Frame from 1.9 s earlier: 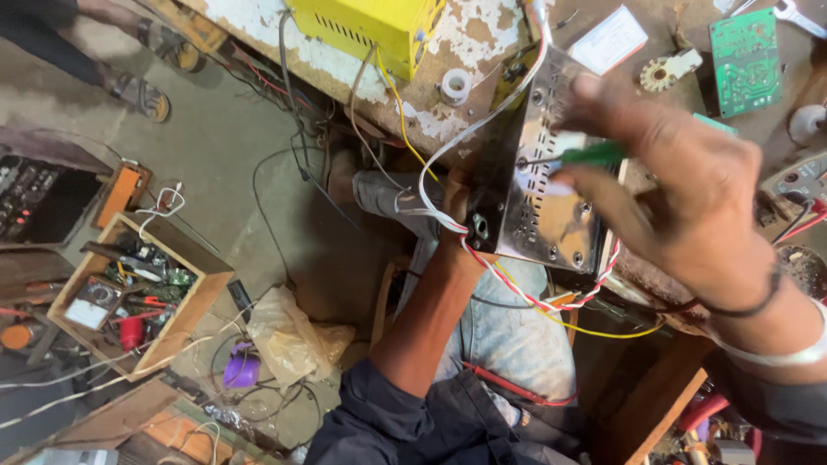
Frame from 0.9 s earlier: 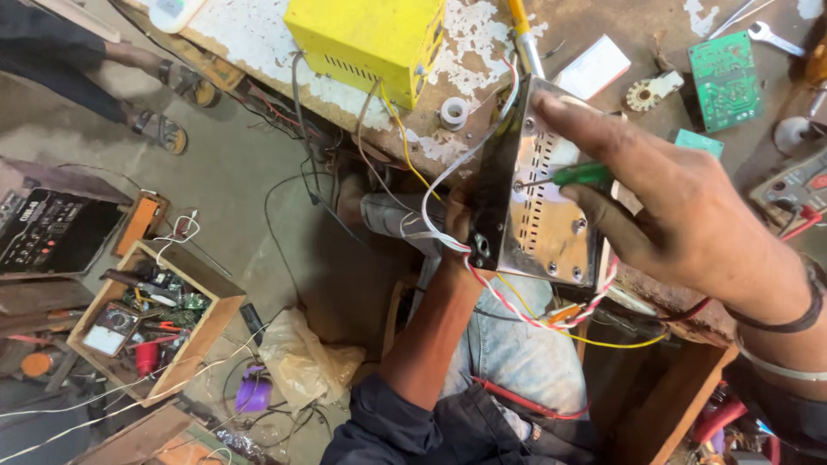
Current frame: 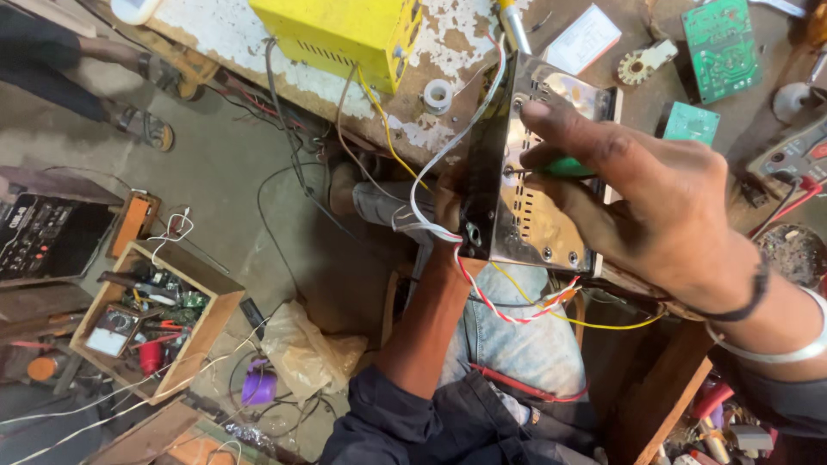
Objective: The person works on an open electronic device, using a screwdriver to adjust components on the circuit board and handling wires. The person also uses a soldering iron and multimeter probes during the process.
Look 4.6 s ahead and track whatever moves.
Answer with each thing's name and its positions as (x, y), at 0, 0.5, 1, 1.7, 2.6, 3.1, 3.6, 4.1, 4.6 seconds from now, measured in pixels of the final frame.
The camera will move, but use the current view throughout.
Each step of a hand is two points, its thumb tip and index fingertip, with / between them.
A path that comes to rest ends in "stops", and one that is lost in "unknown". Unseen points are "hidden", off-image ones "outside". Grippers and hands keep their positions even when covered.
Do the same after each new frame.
black metal amplifier unit with attached wires: (543, 171) (522, 162) (542, 151) (532, 153) (535, 164) (551, 155) (557, 163) (573, 175) (590, 170)
green-handled screwdriver: (563, 168) (581, 193) (632, 195) (611, 195) (594, 207) (600, 206) (589, 226) (687, 162) hidden
left hand: (486, 183)/(488, 172) (494, 168)/(494, 153) (533, 188)/(546, 157) (533, 188)/(542, 153) (539, 210)/(547, 170) (550, 215)/(556, 172) (566, 215)/(581, 168) (617, 200)/(625, 188) (604, 234)/(651, 144)
right hand: (541, 181)/(534, 101) (585, 216)/(584, 170) (613, 215)/(628, 196) (621, 215)/(613, 200) (609, 210)/(608, 190) (617, 223)/(616, 194) (612, 222)/(611, 255) (678, 176)/(690, 138) (640, 203)/(653, 168)

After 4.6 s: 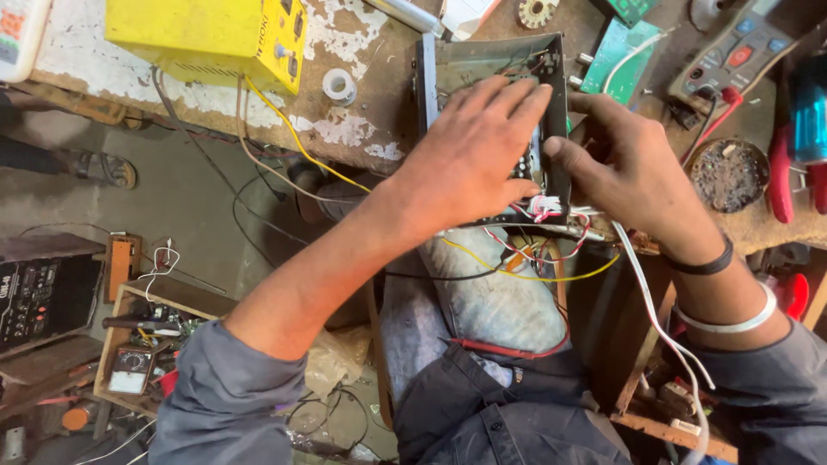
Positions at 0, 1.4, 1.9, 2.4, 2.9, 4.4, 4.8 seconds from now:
black metal amplifier unit with attached wires: (498, 127) (486, 130) (472, 158) (477, 150) (507, 134) (498, 115) (498, 124)
left hand: (524, 191)/(544, 87) (446, 192)/(392, 131) (417, 189)/(403, 143) (418, 204)/(387, 168) (483, 234)/(457, 209) (351, 124)/(374, 152) (353, 124)/(375, 145)
right hand: (556, 150)/(566, 108) (531, 216)/(547, 148) (448, 159)/(447, 110) (515, 161)/(522, 110) (564, 165)/(537, 129) (532, 268)/(508, 226) (534, 267)/(515, 235)

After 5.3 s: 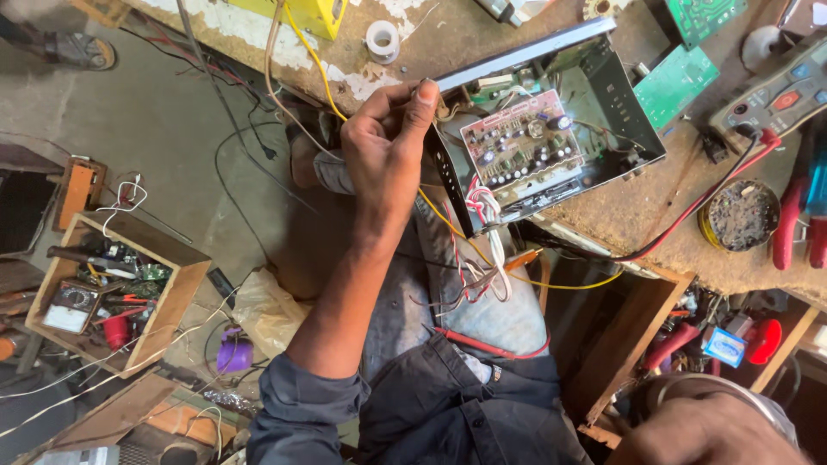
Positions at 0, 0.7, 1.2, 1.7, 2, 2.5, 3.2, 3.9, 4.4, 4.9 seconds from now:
black metal amplifier unit with attached wires: (543, 127) (528, 127) (532, 117) (528, 118) (528, 122) (532, 115) stops
left hand: (428, 89)/(432, 98) (446, 81)/(428, 70) (487, 81)/(477, 93) (483, 84)/(477, 88) (480, 79)/(476, 80) (479, 86)/(472, 76) (488, 104)/(479, 98) (491, 96)/(476, 87) (492, 96)/(480, 88) (488, 93)/(473, 90)
right hand: (573, 326)/(573, 293) (598, 120)/(609, 117) (569, 74)/(579, 63) (566, 71)/(573, 66) (560, 70)/(583, 60) (563, 76)/(568, 65) (561, 76)/(566, 78) stops

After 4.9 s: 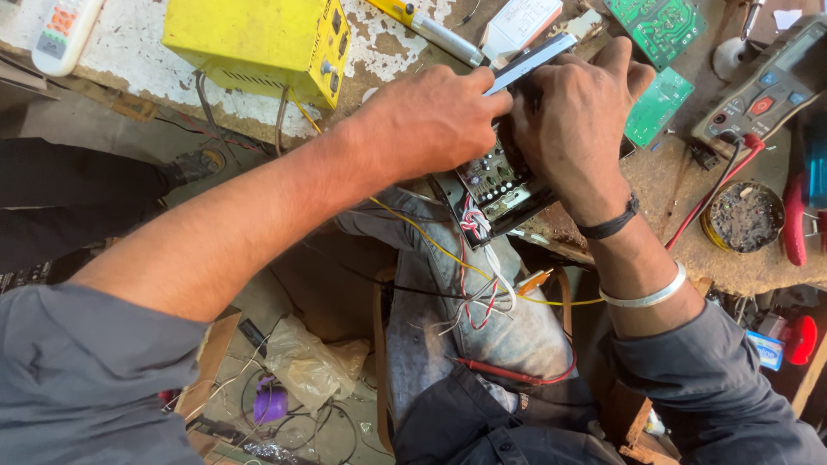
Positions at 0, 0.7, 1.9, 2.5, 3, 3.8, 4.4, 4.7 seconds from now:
left hand: (468, 133)/(453, 132) (469, 137)/(452, 135) (464, 140)/(456, 137) (464, 142)/(456, 137) (460, 140)/(444, 137) (455, 133)/(444, 130) (453, 126)/(443, 121) (451, 128)/(441, 123)
right hand: (530, 106)/(539, 103) (530, 102)/(543, 103) (529, 101)/(540, 105) (526, 103)/(538, 104) (523, 95)/(535, 98) (518, 82)/(537, 88) (518, 77)/(533, 81) (514, 79)/(531, 83)

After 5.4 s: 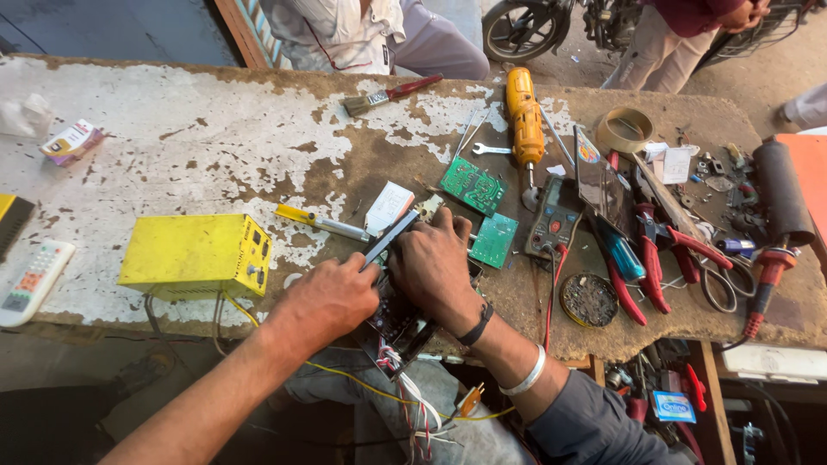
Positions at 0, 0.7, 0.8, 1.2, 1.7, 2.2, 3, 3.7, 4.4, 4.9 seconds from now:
black metal amplifier unit with attached wires: (403, 292) (400, 293) (400, 293) (401, 294) (404, 288) (403, 287) (401, 287) (415, 298) (434, 273) (409, 289)
left hand: (360, 297)/(352, 297) (358, 298)/(351, 296) (357, 297)/(351, 296) (358, 297)/(352, 295) (356, 294)/(351, 292) (357, 290)/(351, 289) (355, 291)/(349, 291) (362, 302)/(369, 294) unknown
right hand: (393, 256)/(408, 254) (392, 252)/(406, 255) (392, 252)/(406, 256) (392, 255)/(403, 253) (393, 252)/(405, 250) (391, 250)/(406, 249) (392, 248)/(404, 246) (423, 266)/(425, 263) (405, 263)/(407, 262) (431, 276)/(438, 274)

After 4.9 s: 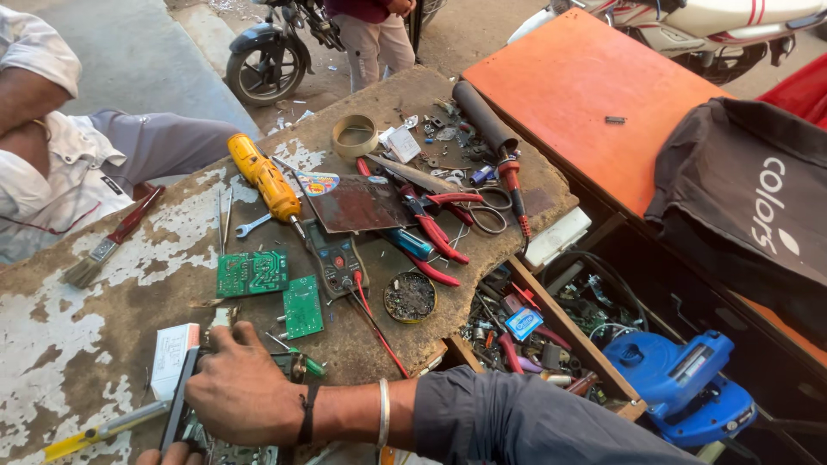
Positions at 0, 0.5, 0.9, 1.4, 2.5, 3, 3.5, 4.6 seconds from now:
black metal amplifier unit with attached wires: (226, 420) (220, 424) (204, 453) (197, 451) (192, 445) stops
left hand: (193, 460)/(195, 451) (187, 459)/(189, 451) outside outside outside stops
right hand: (206, 409)/(219, 398) (202, 415)/(214, 404) (168, 420)/(170, 409) (157, 422)/(170, 407) (158, 421)/(173, 403) (156, 418)/(173, 401) stops

